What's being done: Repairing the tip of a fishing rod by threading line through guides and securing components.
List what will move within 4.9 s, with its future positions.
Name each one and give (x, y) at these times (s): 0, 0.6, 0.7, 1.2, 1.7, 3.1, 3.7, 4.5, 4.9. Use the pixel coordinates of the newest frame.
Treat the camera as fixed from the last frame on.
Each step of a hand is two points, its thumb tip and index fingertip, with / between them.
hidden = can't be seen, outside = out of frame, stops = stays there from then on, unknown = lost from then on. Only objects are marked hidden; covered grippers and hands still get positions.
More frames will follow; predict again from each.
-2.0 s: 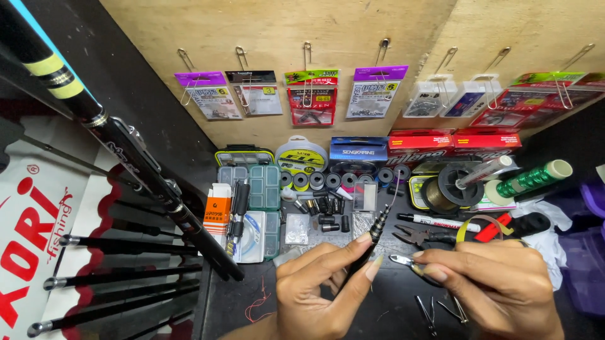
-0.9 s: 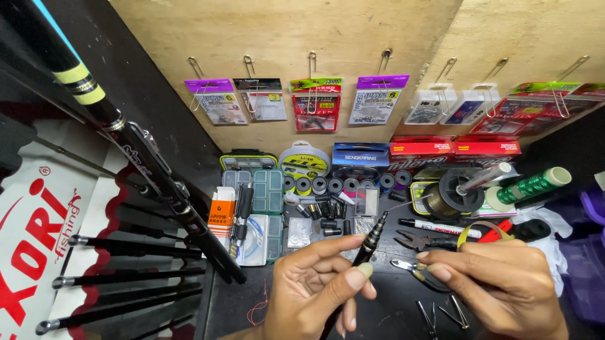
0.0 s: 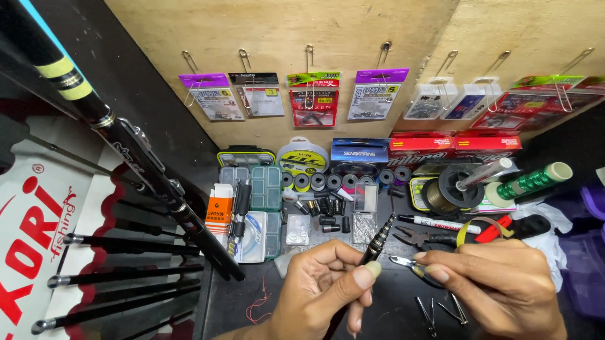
left hand: (371, 272)/(369, 276) (383, 281)/(366, 266) (382, 280)/(367, 270) (373, 277)/(374, 279) (380, 287)/(371, 266) (366, 273)/(389, 275) (364, 277)/(379, 277) (373, 274)/(360, 268) (365, 274)/(386, 273)
right hand: (430, 266)/(420, 258) (428, 268)/(419, 259) (429, 268)/(418, 259) (428, 269)/(416, 257) (430, 269)/(418, 258) (432, 270)/(420, 256) (431, 271)/(420, 259) (443, 283)/(431, 267) (434, 276)/(426, 262)

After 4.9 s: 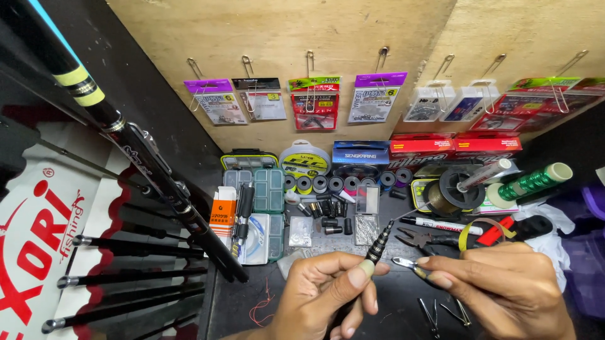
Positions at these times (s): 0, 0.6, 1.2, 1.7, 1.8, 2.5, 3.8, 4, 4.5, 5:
black telescopic fishing rod: (371, 261) (378, 264) (382, 271) (382, 269) (383, 268) (381, 263) (371, 291) (359, 311) outside outside
left hand: (365, 273)/(386, 272) (375, 281)/(384, 280) (386, 286)/(382, 287) (392, 286)/(371, 242) (390, 284)/(376, 247) (386, 278)/(380, 253) (376, 301)/(371, 279) (363, 322)/(356, 304) outside outside
right hand: (433, 274)/(425, 260) (432, 275)/(422, 262) (428, 276)/(419, 261) (424, 274)/(417, 262) (425, 272)/(417, 260) (423, 269)/(414, 259) outside outside outside outside/(361, 322)

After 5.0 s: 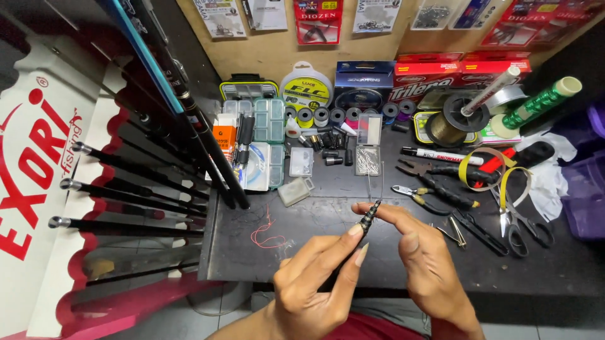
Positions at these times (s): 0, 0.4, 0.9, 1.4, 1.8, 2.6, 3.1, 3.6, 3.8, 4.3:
black telescopic fishing rod: (358, 234) (358, 231) (359, 232) (359, 229) (362, 228) (358, 233) (361, 236) (367, 244) stops
thin wrapping thread: hidden hidden hidden (383, 222) (392, 212) (390, 217) hidden hidden hidden hidden
left hand: (359, 249)/(356, 230) (358, 247)/(357, 228) (357, 245)/(356, 226) (359, 241)/(359, 225) (360, 242)/(360, 225) (359, 253)/(355, 229) (361, 257)/(354, 219) (369, 260)/(363, 259) (365, 258)/(370, 257) (363, 257)/(368, 259)
right hand: (407, 237)/(361, 212) (406, 223)/(381, 237) (403, 225)/(364, 205) (397, 221)/(390, 222) (404, 228)/(395, 203) (418, 240)/(411, 192) (419, 239)/(411, 184) (415, 239)/(406, 186) (413, 239)/(404, 186) (418, 241)/(410, 190)

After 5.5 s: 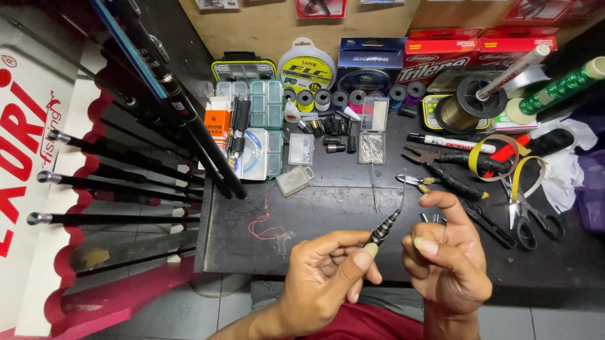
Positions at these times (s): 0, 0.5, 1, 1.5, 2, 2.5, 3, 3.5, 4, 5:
black telescopic fishing rod: (372, 243) (366, 241) (360, 230) (352, 225) (356, 228) (357, 231) (357, 232) (357, 233) (357, 233) (329, 226)
gold and silver nail clipper: (469, 227) (469, 227) (469, 227) (466, 225) (441, 235) (409, 233) (405, 236) (400, 243) (400, 247) (458, 220)
left hand: (371, 259)/(380, 242) (392, 249)/(382, 230) (387, 229)/(383, 234) (376, 224)/(372, 234) (380, 224)/(374, 236) (377, 226)/(377, 227) (373, 228)/(375, 227) (373, 229)/(374, 229) (374, 229)/(374, 229) (353, 221)/(350, 230)
right hand: (426, 243)/(425, 205) (416, 234)/(415, 199) (404, 226)/(403, 198) (458, 237)/(464, 225) (449, 239)/(452, 234) (405, 252)/(433, 228) (397, 256)/(429, 235) (390, 266)/(424, 248) (390, 264)/(424, 252) (457, 210)/(467, 205)

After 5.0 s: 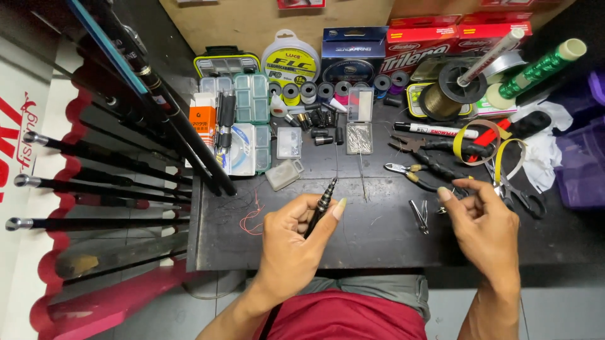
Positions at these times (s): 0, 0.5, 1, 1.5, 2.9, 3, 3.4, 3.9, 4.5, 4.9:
black telescopic fishing rod: (318, 214) (313, 208) (286, 193) (290, 192) (334, 223) (333, 221) (337, 220) (336, 219) (338, 218) (341, 221)
thin wrapping thread: hidden hidden hidden hidden (375, 222) (378, 221) (386, 224) stops
left hand: (341, 208)/(339, 217) (335, 202)/(334, 208) (308, 189)/(309, 194) (312, 188)/(313, 192) (364, 236)/(340, 222) (356, 231)/(329, 224) (346, 231)/(337, 236) (339, 232)/(340, 237) (331, 228)/(347, 232) (335, 232)/(350, 236)
right hand: (444, 194)/(453, 189) (373, 226)/(352, 224) (556, 289)/(548, 289) (584, 312)/(580, 318) (405, 226)/(401, 229) (413, 226)/(409, 229) (424, 225)/(420, 227) (430, 225)/(425, 227) (430, 226)/(425, 228) (424, 226)/(419, 228)

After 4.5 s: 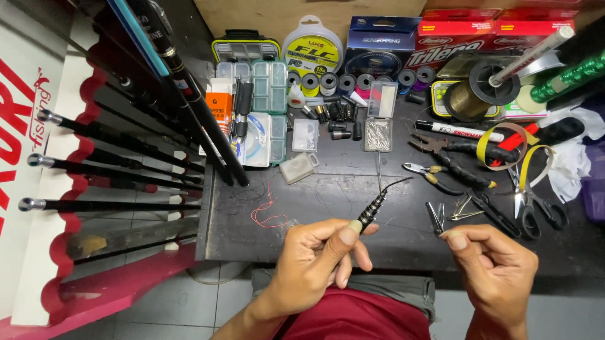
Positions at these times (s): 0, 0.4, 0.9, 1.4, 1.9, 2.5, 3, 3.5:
black telescopic fishing rod: (362, 223) (365, 226) (369, 228) (373, 231) (373, 238) (375, 237) (371, 238) (369, 236)
thin wrapping thread: (410, 232) (408, 232) (405, 232) (402, 235) stops
left hand: (355, 233)/(370, 238) (358, 237)/(373, 242) (360, 238)/(381, 238) (370, 246)/(378, 245) (375, 252)/(377, 242) (375, 250)/(372, 251) (374, 251)/(365, 251) (376, 250)/(365, 251)
right hand: (453, 235)/(447, 237) (447, 235)/(441, 236) (437, 235)/(432, 236) (428, 237)/(422, 239) (421, 240)/(417, 241) (424, 243)/(419, 244) (429, 240)/(424, 241) (433, 238)/(428, 241)

